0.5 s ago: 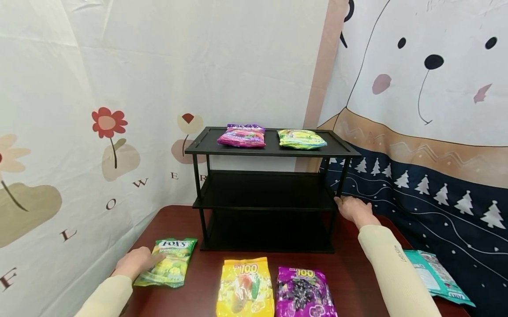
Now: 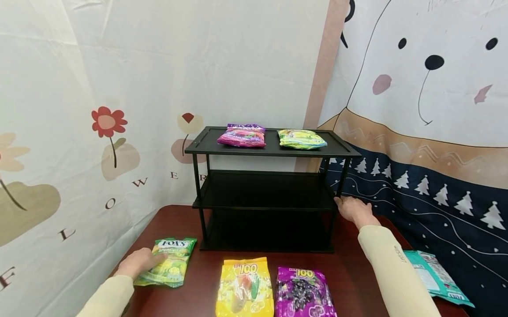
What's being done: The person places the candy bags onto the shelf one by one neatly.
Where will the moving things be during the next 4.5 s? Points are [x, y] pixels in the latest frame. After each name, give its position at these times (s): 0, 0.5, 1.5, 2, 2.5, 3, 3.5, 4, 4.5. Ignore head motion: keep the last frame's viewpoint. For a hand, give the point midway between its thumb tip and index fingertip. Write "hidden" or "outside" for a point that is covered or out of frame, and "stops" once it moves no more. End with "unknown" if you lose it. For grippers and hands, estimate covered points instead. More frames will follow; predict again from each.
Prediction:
green Fox's candy bag: hidden [169, 262] [172, 259] [172, 257] [173, 255] [172, 247] [170, 240] [174, 240] [183, 235]

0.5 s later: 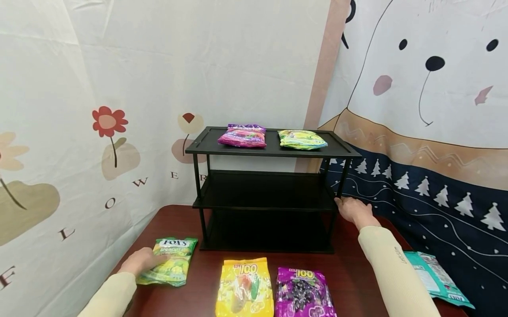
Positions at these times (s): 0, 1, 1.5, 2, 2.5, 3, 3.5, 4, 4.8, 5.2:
green Fox's candy bag: [169, 262] [172, 259] [172, 257] [173, 254] [173, 247] [170, 240] [174, 240] [183, 235] [201, 218] [211, 212]

